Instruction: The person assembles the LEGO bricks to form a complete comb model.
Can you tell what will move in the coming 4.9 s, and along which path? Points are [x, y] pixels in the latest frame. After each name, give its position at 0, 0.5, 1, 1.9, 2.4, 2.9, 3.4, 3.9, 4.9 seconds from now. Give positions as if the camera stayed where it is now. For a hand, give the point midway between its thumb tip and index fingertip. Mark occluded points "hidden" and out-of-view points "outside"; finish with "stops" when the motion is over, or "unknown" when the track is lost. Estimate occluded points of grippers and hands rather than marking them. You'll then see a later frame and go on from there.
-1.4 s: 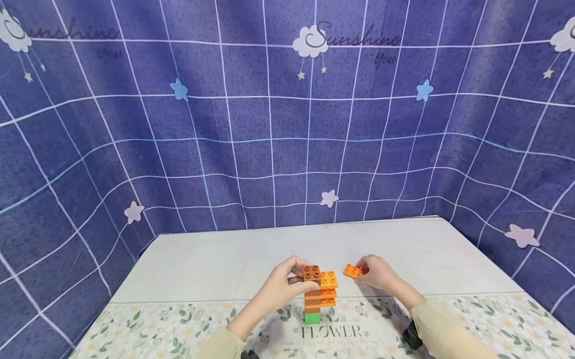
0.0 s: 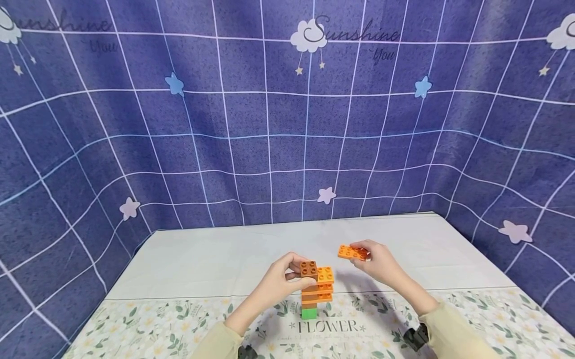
flat orange LEGO plate: [353, 253] [350, 251] [344, 253] [336, 253] [332, 254] [326, 259] [319, 264] stops
right hand: [345, 253] [342, 251] [338, 252] [328, 253] [324, 254] [316, 258] [310, 263] [308, 266] [310, 271]

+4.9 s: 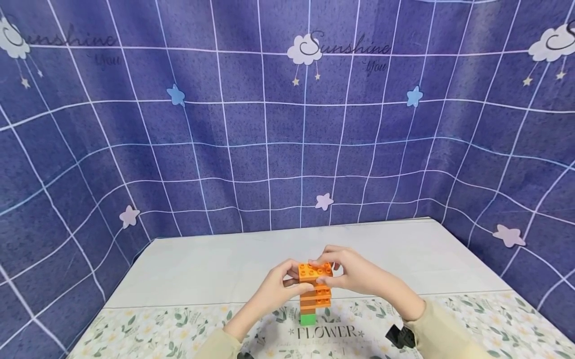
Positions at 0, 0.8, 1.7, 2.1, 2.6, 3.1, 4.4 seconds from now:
brown, orange and green LEGO comb assembly: [311, 297] [311, 297] [311, 297] [310, 296] [310, 297] [308, 298] [309, 311]
left hand: [304, 279] [304, 279] [301, 279] [301, 280] [301, 279] [296, 269] [295, 277]
right hand: [308, 274] [307, 272] [313, 272] [314, 270] [318, 270] [317, 265] [310, 269]

